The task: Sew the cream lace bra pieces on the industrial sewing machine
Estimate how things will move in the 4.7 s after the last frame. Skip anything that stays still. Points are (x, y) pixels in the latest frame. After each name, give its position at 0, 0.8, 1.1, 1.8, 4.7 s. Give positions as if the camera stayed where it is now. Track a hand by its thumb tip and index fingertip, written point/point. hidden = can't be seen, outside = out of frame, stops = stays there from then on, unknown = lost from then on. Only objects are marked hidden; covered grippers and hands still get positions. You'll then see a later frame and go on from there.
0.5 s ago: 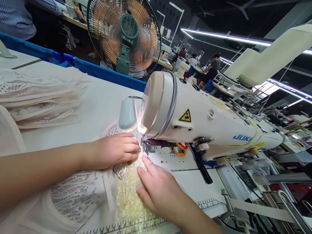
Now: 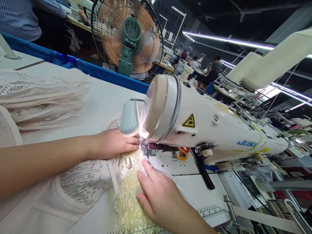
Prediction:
cream lace bra piece: (97, 170) (103, 185) (110, 189) (120, 184) (134, 166)
left hand: (129, 148)/(138, 152) (138, 154)/(122, 159) (118, 159)/(125, 157) (129, 154)/(130, 157) (135, 152)/(134, 152)
right hand: (137, 197)/(136, 174) outside/(106, 194) (133, 195)/(124, 199) (146, 180)/(139, 175) (160, 202)/(146, 191)

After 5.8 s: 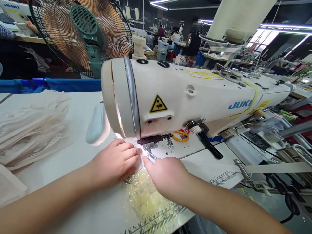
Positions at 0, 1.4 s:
cream lace bra piece: (122, 143) (97, 126)
left hand: (137, 162)/(138, 163) (96, 132)/(92, 126)
right hand: (161, 182)/(144, 157) (152, 175)/(143, 168)

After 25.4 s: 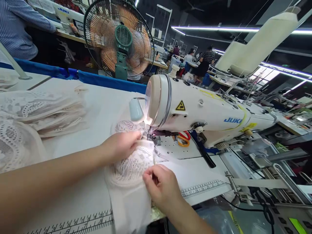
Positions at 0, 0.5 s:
left hand: (135, 144)/(137, 144) (130, 154)/(141, 146)
right hand: (144, 177)/(141, 181) (153, 170)/(147, 159)

